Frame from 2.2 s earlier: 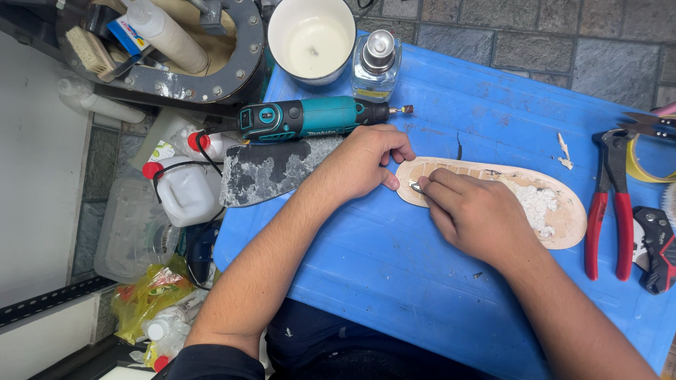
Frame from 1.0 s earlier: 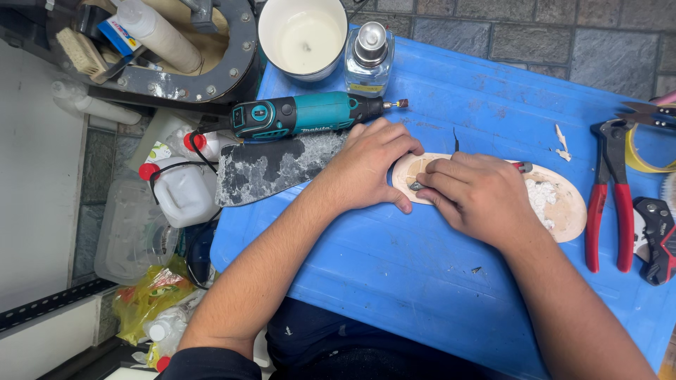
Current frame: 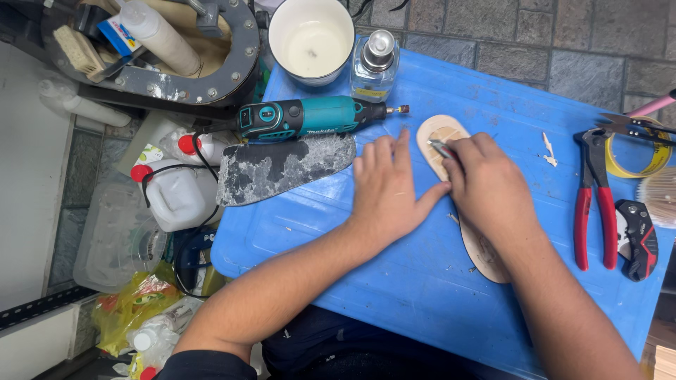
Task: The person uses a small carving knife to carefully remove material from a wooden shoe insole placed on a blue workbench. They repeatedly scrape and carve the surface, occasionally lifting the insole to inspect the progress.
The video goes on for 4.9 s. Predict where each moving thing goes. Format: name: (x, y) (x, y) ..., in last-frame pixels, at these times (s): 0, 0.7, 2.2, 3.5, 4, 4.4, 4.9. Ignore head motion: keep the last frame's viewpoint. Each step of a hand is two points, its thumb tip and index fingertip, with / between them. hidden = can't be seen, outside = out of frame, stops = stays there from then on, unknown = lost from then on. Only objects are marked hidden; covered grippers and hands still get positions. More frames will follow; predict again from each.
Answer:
beige shoe insole: (465, 198) (473, 201) (489, 214) (473, 228) (475, 235) (429, 185) (467, 161)
small red and black carving knife: (446, 154) (466, 145) (536, 181) (496, 187) (505, 190) (541, 187) (438, 199)
left hand: (443, 188)/(402, 131) (463, 195)/(437, 124) (467, 190)/(465, 117) (444, 151)/(435, 150) (448, 205)/(456, 139) (364, 154)/(366, 166) (389, 230)/(402, 165)
right hand: (446, 160)/(451, 146) (461, 148)/(470, 144) (519, 182)/(537, 154) (481, 195)/(492, 176) (482, 201)/(502, 179) (524, 190)/(546, 170) (431, 206)/(427, 183)

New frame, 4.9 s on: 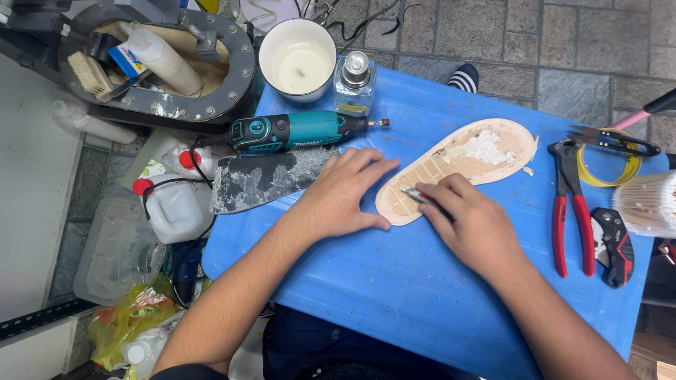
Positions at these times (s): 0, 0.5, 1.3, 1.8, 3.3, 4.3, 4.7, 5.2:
beige shoe insole: (456, 167) (457, 167) (458, 168) (460, 169) (459, 186) (438, 227) stops
small red and black carving knife: (430, 203) (415, 207) (405, 207) (407, 210) (400, 203) (426, 171) (427, 172) (427, 177)
left hand: (384, 232)/(395, 171) (388, 239)/(402, 173) (389, 239)/(401, 175) (392, 237)/(403, 174) (387, 220)/(399, 172) (426, 220)/(393, 145) (427, 212)/(404, 147) (428, 213)/(405, 149)
right hand: (423, 209)/(419, 188) (412, 211)/(411, 193) (412, 218)/(406, 201) (419, 222)/(411, 205) (410, 212)/(404, 200) (426, 180)/(429, 166) (424, 179)/(428, 165) (428, 185)/(430, 174)

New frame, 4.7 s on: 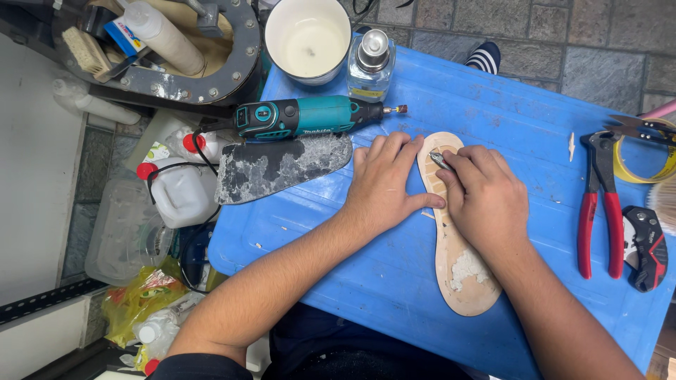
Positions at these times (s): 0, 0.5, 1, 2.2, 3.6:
small red and black carving knife: (445, 165) (444, 170) (457, 173) (446, 173) (445, 169)
right hand: (441, 172)/(446, 157) (445, 179)/(447, 167) (451, 178)/(458, 168) (446, 180)/(449, 170) (446, 177)/(449, 167)

